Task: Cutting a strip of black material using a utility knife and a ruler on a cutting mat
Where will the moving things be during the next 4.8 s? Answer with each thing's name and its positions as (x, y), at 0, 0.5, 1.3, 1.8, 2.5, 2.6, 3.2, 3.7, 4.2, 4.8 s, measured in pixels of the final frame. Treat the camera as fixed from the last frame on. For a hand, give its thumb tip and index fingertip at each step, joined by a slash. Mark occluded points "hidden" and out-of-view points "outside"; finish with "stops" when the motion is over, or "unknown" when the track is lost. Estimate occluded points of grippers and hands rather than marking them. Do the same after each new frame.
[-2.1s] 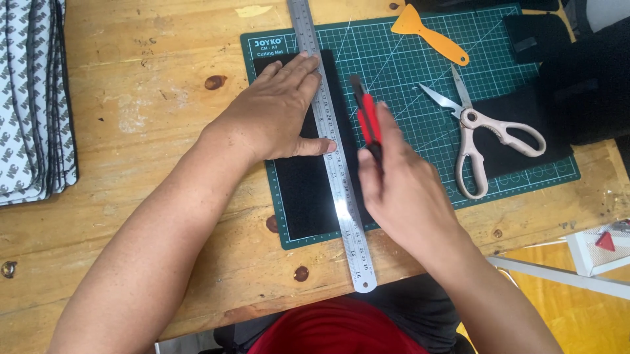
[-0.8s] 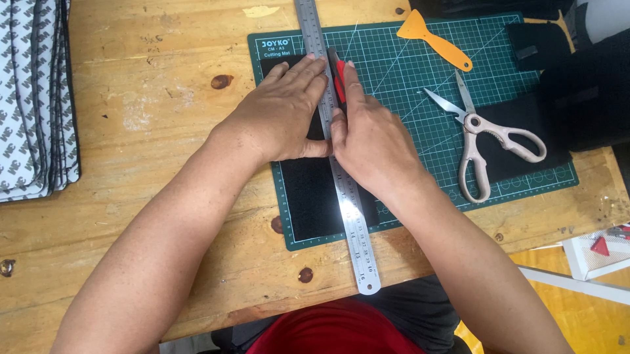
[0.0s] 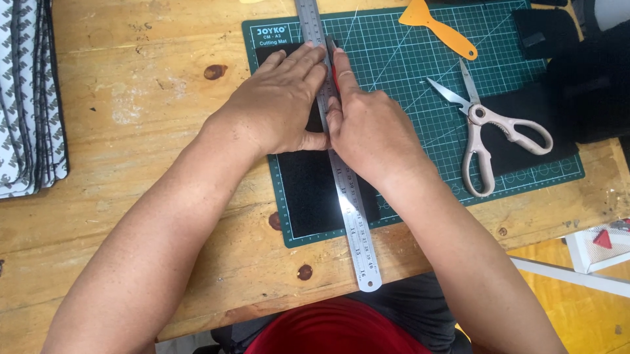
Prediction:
red utility knife: (334, 74) (336, 78) (347, 127) (354, 161) (392, 211) (354, 232) (347, 234) (353, 235) (363, 233) (388, 173)
left hand: (331, 147)/(328, 60) (330, 147)/(328, 61) (338, 143)/(327, 59) (338, 144)/(327, 58) (336, 144)/(327, 59) (336, 144)/(325, 59) (336, 143)/(323, 85) (338, 143)/(325, 93) (352, 174)/(328, 86) (350, 173)/(331, 85)
right hand: (329, 102)/(339, 49) (332, 110)/(342, 55) (343, 161)/(351, 105) (352, 197)/(361, 137) (377, 259)/(412, 206) (350, 281)/(369, 232) (346, 285)/(363, 235) (351, 284)/(370, 233) (359, 282)/(380, 225) (375, 212)/(398, 148)

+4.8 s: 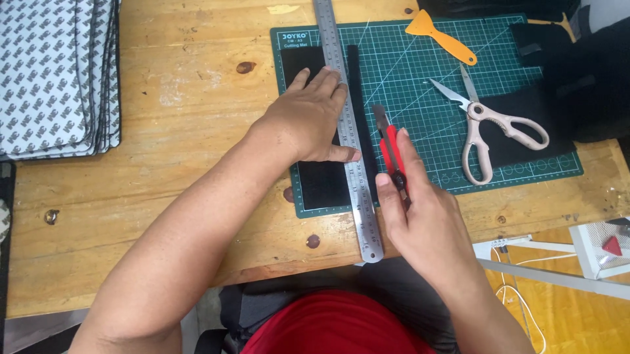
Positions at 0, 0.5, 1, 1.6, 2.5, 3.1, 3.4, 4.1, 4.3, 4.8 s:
red utility knife: (391, 150) (369, 146) (365, 144) (373, 131) (360, 126) (359, 130) (360, 140) (364, 159) (366, 167) (374, 197)
right hand: (378, 182)/(401, 131) (370, 174)/(377, 127) (364, 168)/(371, 123) (372, 155)/(376, 111) (359, 148)/(367, 104) (357, 151)/(365, 108) (359, 163)/(367, 119) (363, 188)/(369, 139) (367, 197)/(372, 147) (373, 238)/(380, 179)

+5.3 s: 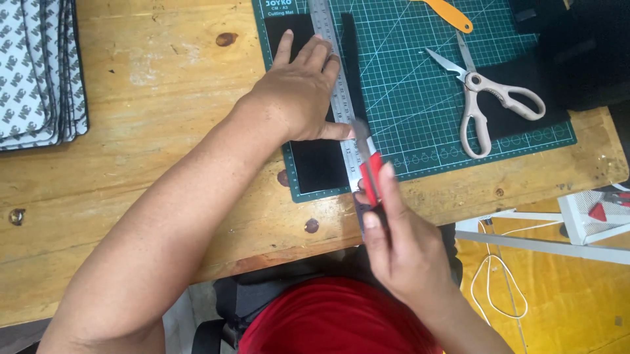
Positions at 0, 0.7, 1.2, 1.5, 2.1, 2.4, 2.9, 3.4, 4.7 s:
red utility knife: (371, 174) (359, 182) (366, 178) (404, 140) (368, 131) (364, 131) (364, 147) (370, 169) (383, 217)
left hand: (354, 136)/(337, 57) (353, 140)/(344, 95) (354, 173)/(346, 90) (362, 173)/(347, 87) stops
right hand: (366, 219)/(386, 174) (359, 223)/(371, 183) (364, 226)/(382, 175) (402, 179)/(414, 122) (369, 162)/(371, 110) (366, 162)/(368, 112) (364, 181)/(368, 127) (370, 209)/(372, 152) (379, 267)/(388, 208)

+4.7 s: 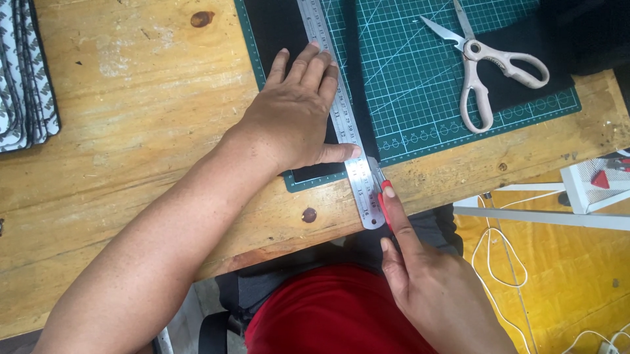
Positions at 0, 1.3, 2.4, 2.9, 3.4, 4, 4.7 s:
red utility knife: (384, 202) (461, 90) (459, 95) (438, 114) (508, 139) (508, 139) (490, 125)
narrow black strip: (354, 73) (354, 73) (389, 72) (447, 108) (517, 114) hidden hidden
left hand: (360, 155)/(337, 65) (357, 157)/(338, 66) (356, 142)/(338, 60) (351, 131)/(340, 63) (349, 125)/(336, 63) stops
right hand: (383, 253)/(389, 192) (375, 145)/(375, 91) (403, 141)/(377, 105) (477, 127)/(469, 105) (532, 117)/(530, 104) (575, 194)/(559, 180) (502, 149)/(509, 115)

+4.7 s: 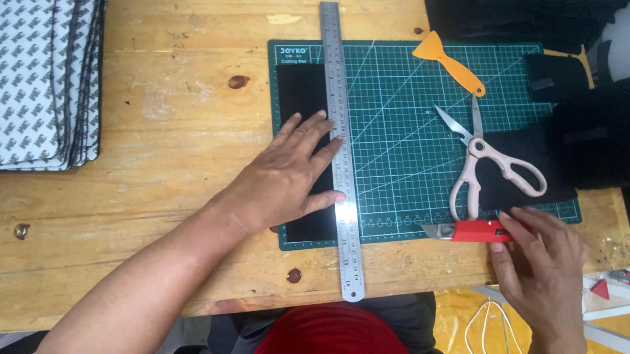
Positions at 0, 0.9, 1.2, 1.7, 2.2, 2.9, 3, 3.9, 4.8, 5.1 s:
red utility knife: (479, 231) (446, 230) stops
steel ruler: (341, 148) (341, 148) (341, 148) (348, 154) (360, 155) (362, 155) stops
orange plastic scraper: (448, 63) (448, 63) (448, 63) (450, 60) (465, 37) (446, 192) (441, 211) (411, 135) (306, 77) (292, 109)
left hand: (344, 200)/(342, 140) (346, 202)/(339, 144) (345, 198)/(336, 142) (342, 190)/(340, 142) (356, 204)/(351, 140) (356, 215)/(334, 142) (352, 218)/(335, 147) (341, 267)/(326, 206) (348, 285)/(323, 216) (349, 287)/(322, 215)
right hand: (494, 248)/(505, 218) (465, 194)/(478, 158) (473, 79)/(485, 55) (457, 76)/(474, 69) (457, 63)/(466, 53) (425, 218)/(451, 204) (428, 241)/(457, 222) (435, 152)/(429, 119) (308, 65)/(307, 61) (289, 98)/(295, 107)

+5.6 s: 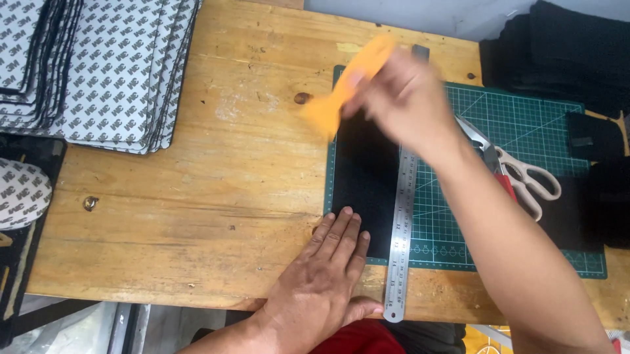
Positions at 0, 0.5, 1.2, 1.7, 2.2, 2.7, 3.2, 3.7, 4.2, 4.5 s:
orange plastic scraper: (346, 88) (344, 32) (267, 76) (244, 59) (229, 63) (223, 44) (374, 11) (375, 18) (400, 7) (364, 33)
right hand: (357, 83)/(347, 74) (351, 19)/(346, 10) (270, 65)/(266, 61) (249, 51)/(247, 48) (236, 55)/(231, 53) (228, 38)/(229, 31) outside (395, 10)/(395, 30) (406, 11)/(410, 11) (374, 25)/(369, 20)

